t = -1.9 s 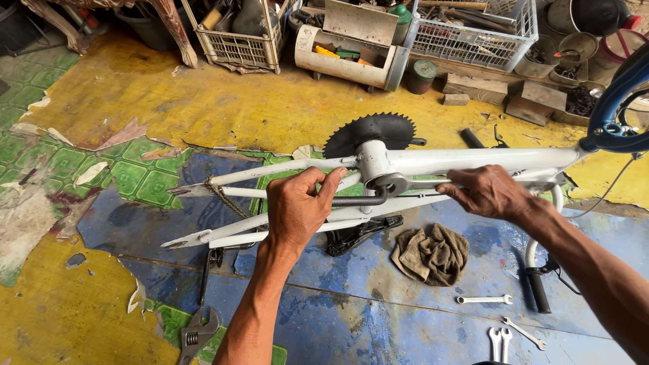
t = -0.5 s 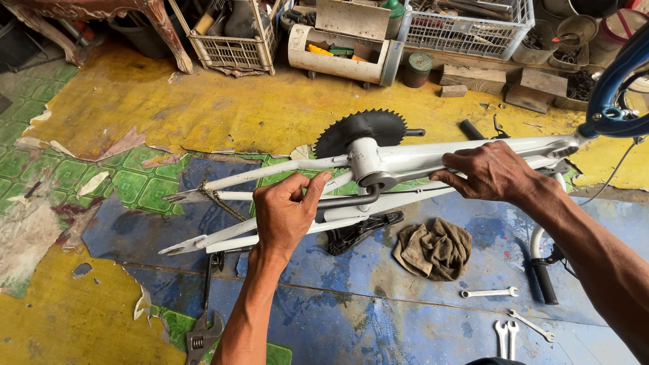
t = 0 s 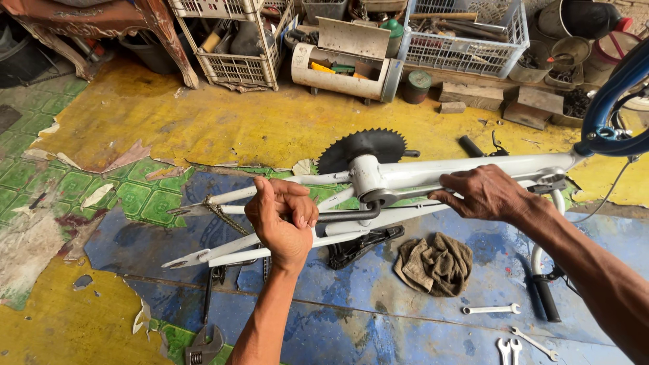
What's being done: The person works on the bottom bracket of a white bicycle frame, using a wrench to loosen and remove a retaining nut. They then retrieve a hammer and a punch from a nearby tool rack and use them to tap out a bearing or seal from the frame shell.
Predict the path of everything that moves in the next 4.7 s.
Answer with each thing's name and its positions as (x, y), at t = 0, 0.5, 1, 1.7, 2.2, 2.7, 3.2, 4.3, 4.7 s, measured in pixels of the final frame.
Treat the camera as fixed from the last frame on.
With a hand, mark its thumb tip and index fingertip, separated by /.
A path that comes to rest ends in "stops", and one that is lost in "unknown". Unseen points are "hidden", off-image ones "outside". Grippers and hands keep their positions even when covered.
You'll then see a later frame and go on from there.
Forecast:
large silver combination wrench: (451, 189) (496, 193) (506, 164) (498, 115) (493, 121) (498, 119) (483, 121) (487, 96) (486, 89)
black crank with chainring: (363, 150) (356, 142) (367, 137) (319, 151) (317, 153) (316, 151) (316, 151) (325, 149) (351, 139)
left hand: (254, 184)/(300, 194) (265, 170)/(307, 182) (340, 144)/(359, 161) (381, 130)/(393, 140) (386, 124)/(401, 137) (373, 129)/(393, 140) (378, 126)/(397, 139) (408, 150)/(399, 139) (418, 194)/(418, 154)
right hand: (435, 197)/(450, 193) (472, 199)/(485, 199) (465, 179)/(493, 168) (427, 166)/(463, 153) (434, 169)/(468, 149) (426, 165)/(461, 148) (422, 171)/(457, 158) (424, 155)/(445, 150) (412, 150)/(434, 143)

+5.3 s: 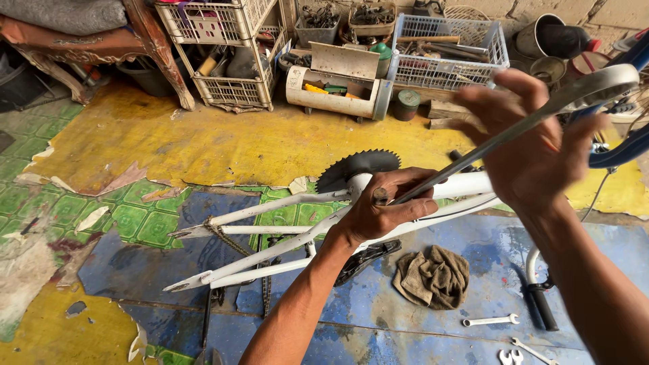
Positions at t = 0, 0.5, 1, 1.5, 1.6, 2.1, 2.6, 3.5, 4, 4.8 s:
large silver combination wrench: (487, 148) (465, 140) (476, 125) (490, 136) (477, 141) (520, 158) (492, 220) (445, 240) (425, 250) (420, 229)
black crank with chainring: (357, 168) (341, 172) (355, 169) (361, 168) (359, 168) (354, 170) (362, 170) (360, 167) stops
left hand: (431, 209)/(432, 194) (429, 198)/(423, 188) (424, 184)/(419, 195) (426, 176)/(429, 198) (421, 177)/(422, 197) (421, 181)/(421, 176) (361, 197)/(353, 212) (310, 266)/(302, 246) (352, 261)/(343, 267) (349, 262)/(342, 269)
right hand: (591, 132)/(502, 91) (461, 110)/(379, 153) (462, 104)/(442, 148) (512, 133)/(542, 103) (469, 173)/(492, 137) (492, 182)/(484, 169) (496, 231)/(515, 226) (450, 251)/(455, 252) (429, 260)/(434, 257) (426, 238)/(435, 236)

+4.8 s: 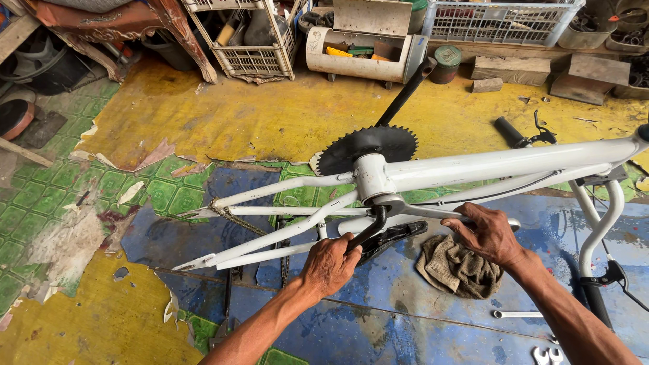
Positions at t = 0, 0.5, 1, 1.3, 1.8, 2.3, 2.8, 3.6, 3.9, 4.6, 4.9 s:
left hand: (358, 247)/(351, 254) (357, 249)/(351, 254) (360, 249)/(353, 252) (357, 251)/(349, 255) (356, 251)/(349, 255) (396, 222)/(380, 227) (390, 224)/(380, 224) (392, 226)/(382, 225) (393, 226)/(384, 223) (395, 236)/(387, 233) (378, 244)/(364, 250)
right hand: (446, 224)/(458, 221) (450, 219)/(464, 217) (449, 220)/(463, 220) (451, 221)/(474, 227) (453, 225)/(474, 228) (453, 225)/(470, 229) (455, 221)/(475, 220) stops

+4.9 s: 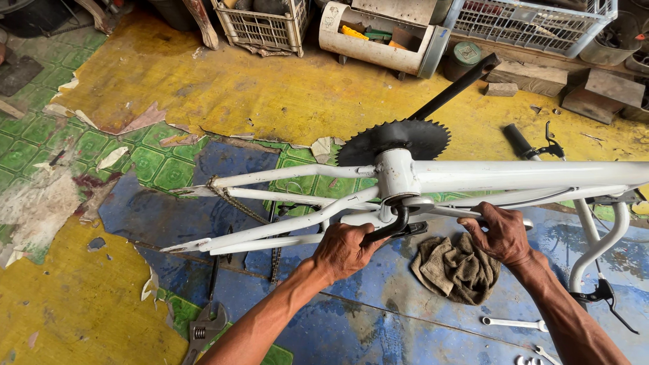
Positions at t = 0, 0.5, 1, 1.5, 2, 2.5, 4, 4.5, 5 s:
large silver combination wrench: (458, 213) (458, 212) (458, 210) (436, 244) (433, 237) (459, 213) (450, 255) (399, 336) (368, 334)
left hand: (384, 238)/(368, 244) (382, 237)/(367, 246) (383, 239)/(371, 244) (396, 237)/(390, 243) (418, 233)/(403, 242) (408, 233)/(394, 237) (407, 243)/(391, 244) (411, 245)/(403, 223) (381, 199)/(395, 206)
right hand: (459, 219)/(483, 223) (463, 220)/(480, 220) (463, 212)/(478, 214) (423, 244)/(433, 229) (415, 234)/(420, 228) (458, 218)/(477, 223) (446, 253)/(450, 264) (382, 328)/(398, 331) (430, 200)/(442, 202)

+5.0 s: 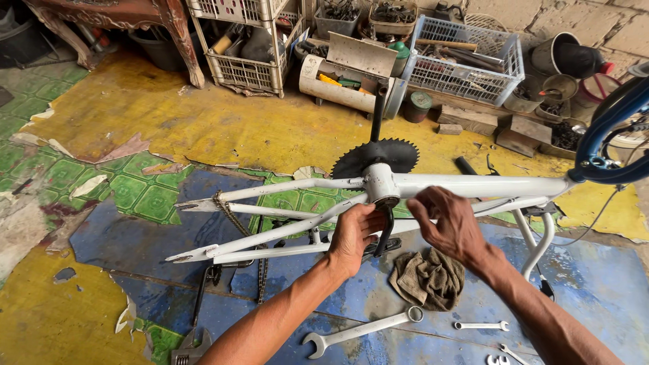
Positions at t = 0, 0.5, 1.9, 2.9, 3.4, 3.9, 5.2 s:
left hand: (368, 208)/(379, 214) (390, 235)/(391, 236) (369, 238)/(375, 234) (374, 242)/(380, 233) stops
right hand: (409, 202)/(417, 207) (379, 221)/(406, 208) (377, 216)/(404, 214) (380, 217)/(407, 213) (379, 212)/(403, 214) (407, 196)/(401, 228) (380, 213)/(405, 215)

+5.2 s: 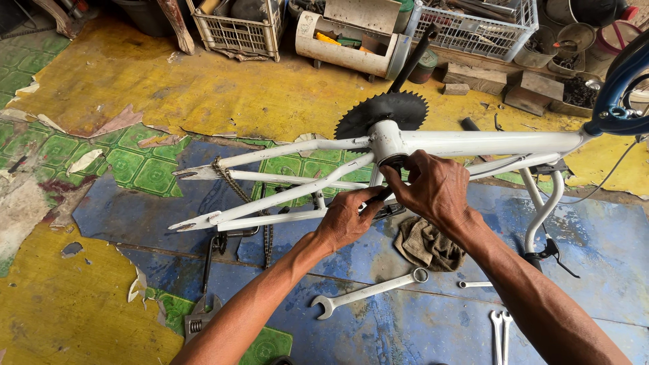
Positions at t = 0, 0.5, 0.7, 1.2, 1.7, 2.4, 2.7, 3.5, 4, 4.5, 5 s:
dark metal retaining nut: (393, 162) (393, 163) (394, 162) (396, 162) (396, 162) (397, 164) (396, 164) (396, 163) (390, 195) (363, 218) (344, 264)
left hand: (380, 202)/(386, 192) (379, 203)/(383, 195) (380, 204)/(386, 193) (380, 204)/(386, 194) (380, 204)/(387, 193) (381, 204)/(387, 193) (382, 203)/(388, 192) (381, 204)/(386, 193) (378, 209)/(381, 199) (359, 224)/(360, 215) (337, 233)/(349, 227)
right hand: (385, 173)/(412, 175) (400, 159)/(414, 182) (395, 169)/(410, 180) (390, 167)/(402, 178) (391, 168)/(405, 178) (413, 155)/(402, 192) (407, 158)/(400, 189) (407, 159)/(403, 187) (391, 201)/(397, 200) (364, 225)/(368, 218) (332, 268)/(339, 263)

